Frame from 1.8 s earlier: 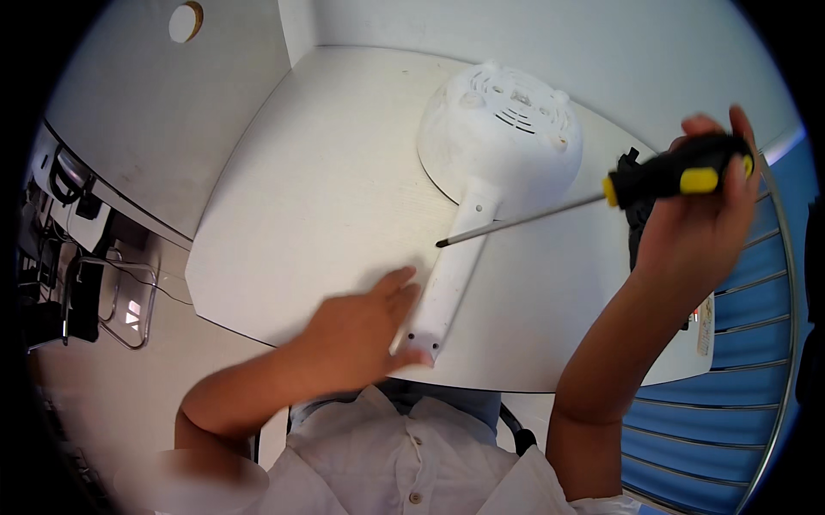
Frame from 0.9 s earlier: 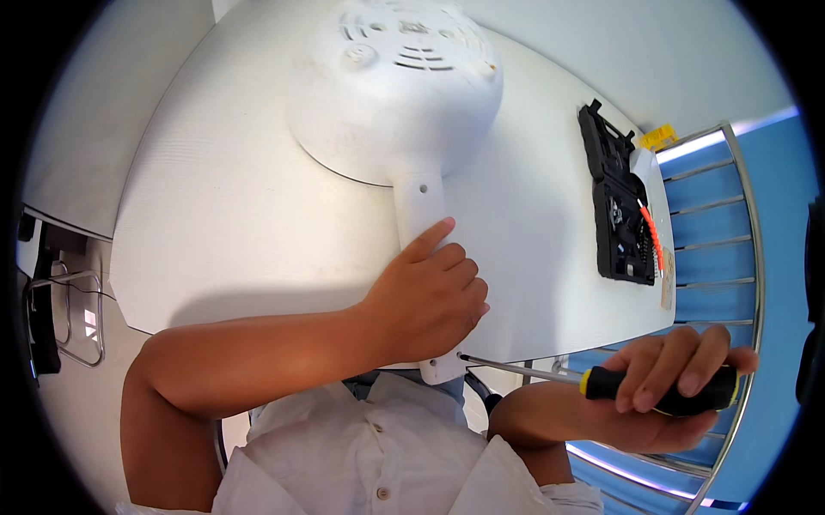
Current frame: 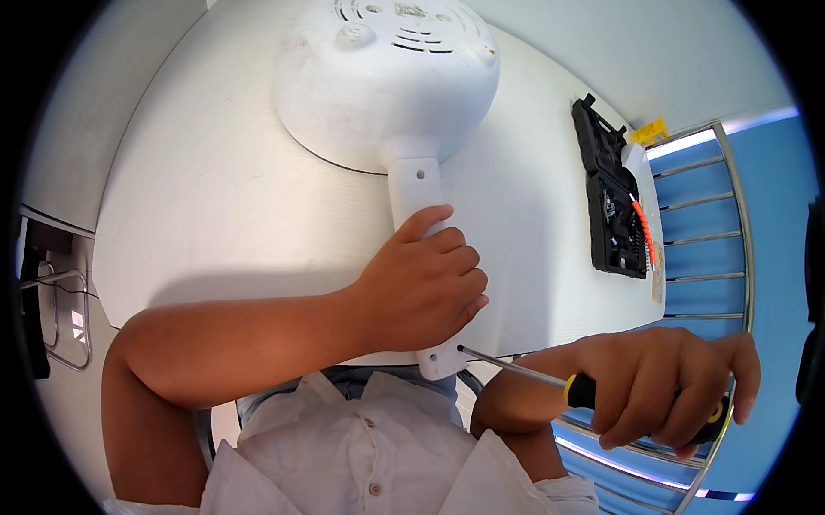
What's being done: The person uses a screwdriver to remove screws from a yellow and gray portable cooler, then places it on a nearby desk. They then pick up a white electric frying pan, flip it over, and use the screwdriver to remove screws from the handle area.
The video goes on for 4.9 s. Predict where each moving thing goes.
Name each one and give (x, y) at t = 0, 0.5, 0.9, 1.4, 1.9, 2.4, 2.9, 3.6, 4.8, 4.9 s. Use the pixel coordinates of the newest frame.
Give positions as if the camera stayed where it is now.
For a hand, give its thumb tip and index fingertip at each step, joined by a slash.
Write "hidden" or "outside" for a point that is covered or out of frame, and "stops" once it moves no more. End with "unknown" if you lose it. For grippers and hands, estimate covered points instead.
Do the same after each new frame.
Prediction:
black and yellow screwdriver: (586, 391) (586, 398) (649, 403) (655, 440) (658, 437) (668, 415) (656, 367) (667, 399) (659, 358) (657, 356)
white electric frying pan: (393, 100) (393, 97) (398, 92) (406, 92) stops
left hand: (473, 298)/(460, 294) (467, 298)/(458, 292) (468, 293)/(458, 288) (461, 292)/(454, 287) (462, 293)/(455, 288) (457, 290)/(456, 286) (462, 294)/(456, 288) stops
right hand: (696, 465)/(730, 417) (722, 424)/(721, 413) (694, 452)/(729, 337) (684, 496)/(684, 397) (727, 405)/(688, 379) (711, 427)/(680, 437) (691, 409)/(710, 311) (698, 406)/(721, 344) (716, 363)/(691, 242) (715, 371)/(702, 272)

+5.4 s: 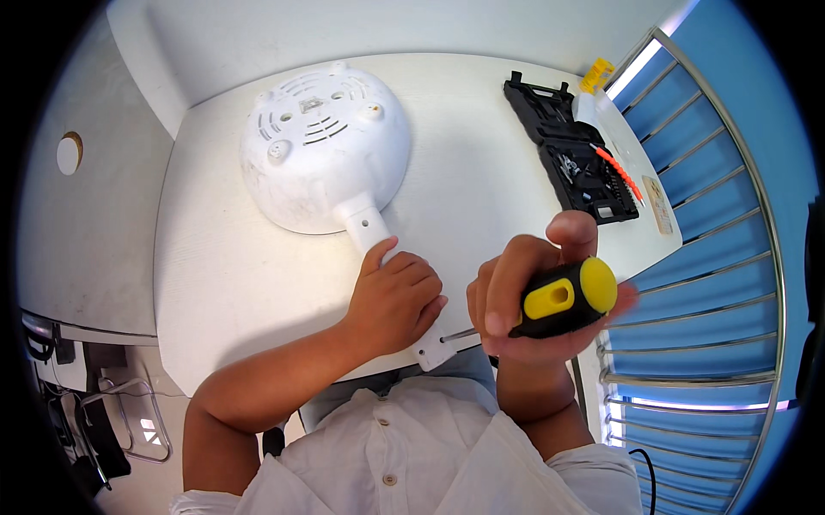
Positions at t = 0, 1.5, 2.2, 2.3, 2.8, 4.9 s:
right hand: (632, 324)/(551, 233) (621, 327)/(580, 191) (618, 313)/(609, 193) (625, 314)/(612, 193) (609, 322)/(599, 215) (612, 340)/(566, 196)

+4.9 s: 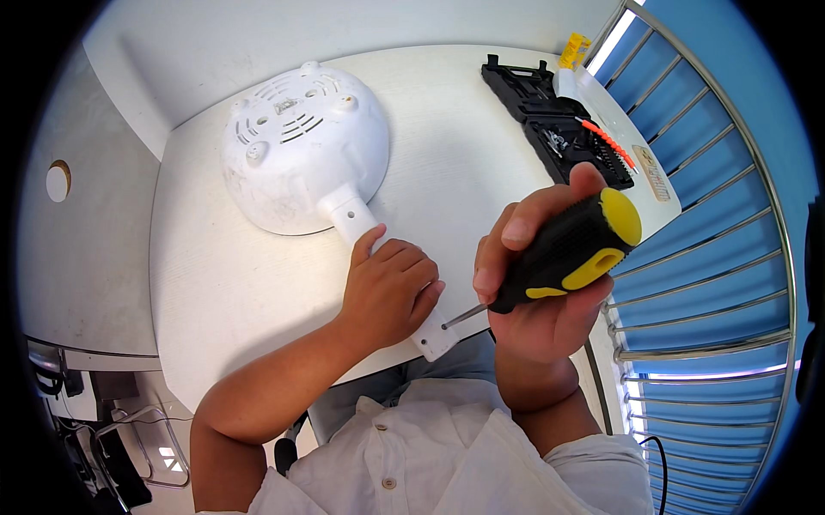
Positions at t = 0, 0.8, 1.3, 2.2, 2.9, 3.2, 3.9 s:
black and yellow screwdriver: (528, 277) (529, 282) (528, 294) (530, 269) (525, 277) (527, 273) (519, 283)
right hand: (624, 298)/(551, 152) (647, 293)/(546, 151) (623, 351)/(550, 210) (627, 295)/(562, 153) (615, 310)/(558, 159) (634, 267)/(554, 144) (587, 322)/(538, 155)

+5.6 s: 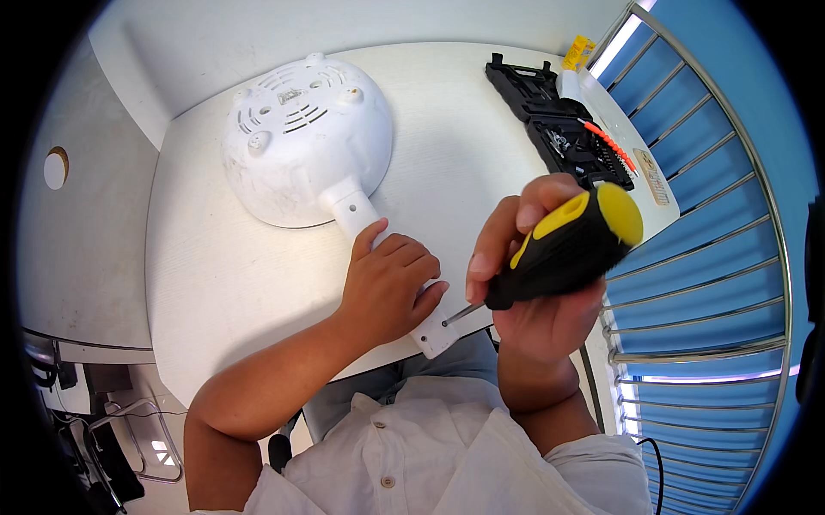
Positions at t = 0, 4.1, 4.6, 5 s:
right hand: (618, 290)/(544, 163) (623, 293)/(566, 149) stops

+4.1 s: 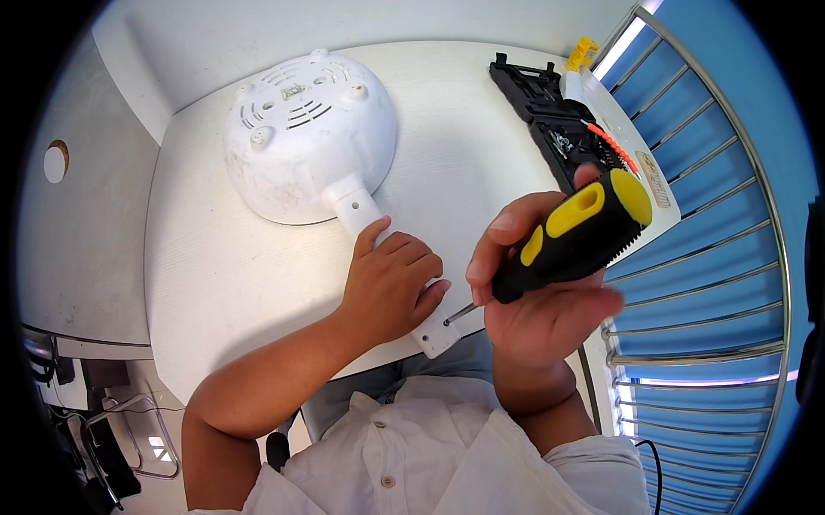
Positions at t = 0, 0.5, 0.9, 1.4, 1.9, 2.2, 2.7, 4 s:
black and yellow screwdriver: (531, 261) (531, 259) (537, 268) (579, 268) (605, 266) (588, 281) (573, 287) (517, 304)
small metal screw: hidden hidden hidden (454, 310) hidden hidden hidden (182, 241)
right hand: (627, 295)/(572, 150) (620, 278)/(572, 150) (627, 297)/(574, 154) (682, 299)/(648, 152) (700, 304)/(678, 165) (676, 299)/(648, 179) (668, 301)/(635, 192) (616, 336)/(542, 204)

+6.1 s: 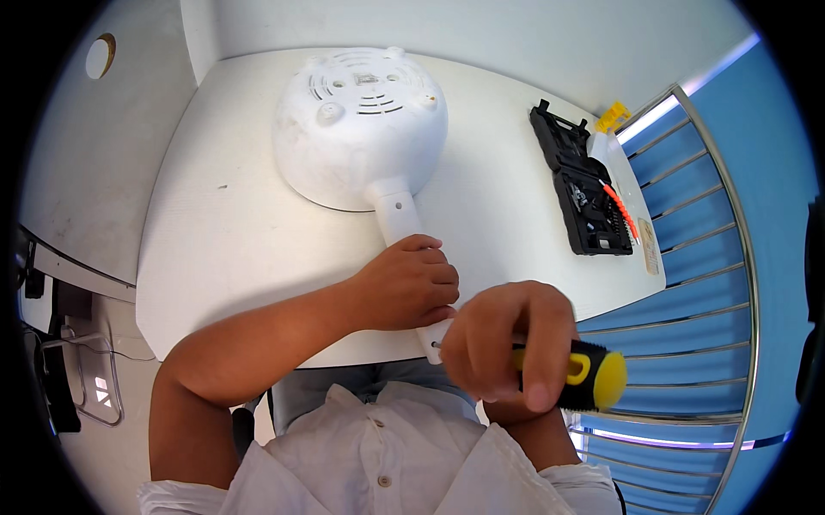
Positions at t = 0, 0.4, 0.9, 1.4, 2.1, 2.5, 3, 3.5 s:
black and yellow screwdriver: (528, 367) (517, 382) (544, 322) (541, 367) (525, 378) (513, 372) (510, 341) (511, 347)
right hand: (561, 374)/(528, 379) (579, 435)/(562, 375) (595, 337)/(569, 301) (574, 408)/(552, 390) (589, 393)/(535, 391) (608, 408)/(540, 319) (569, 354)/(517, 266) (573, 335)/(486, 305)

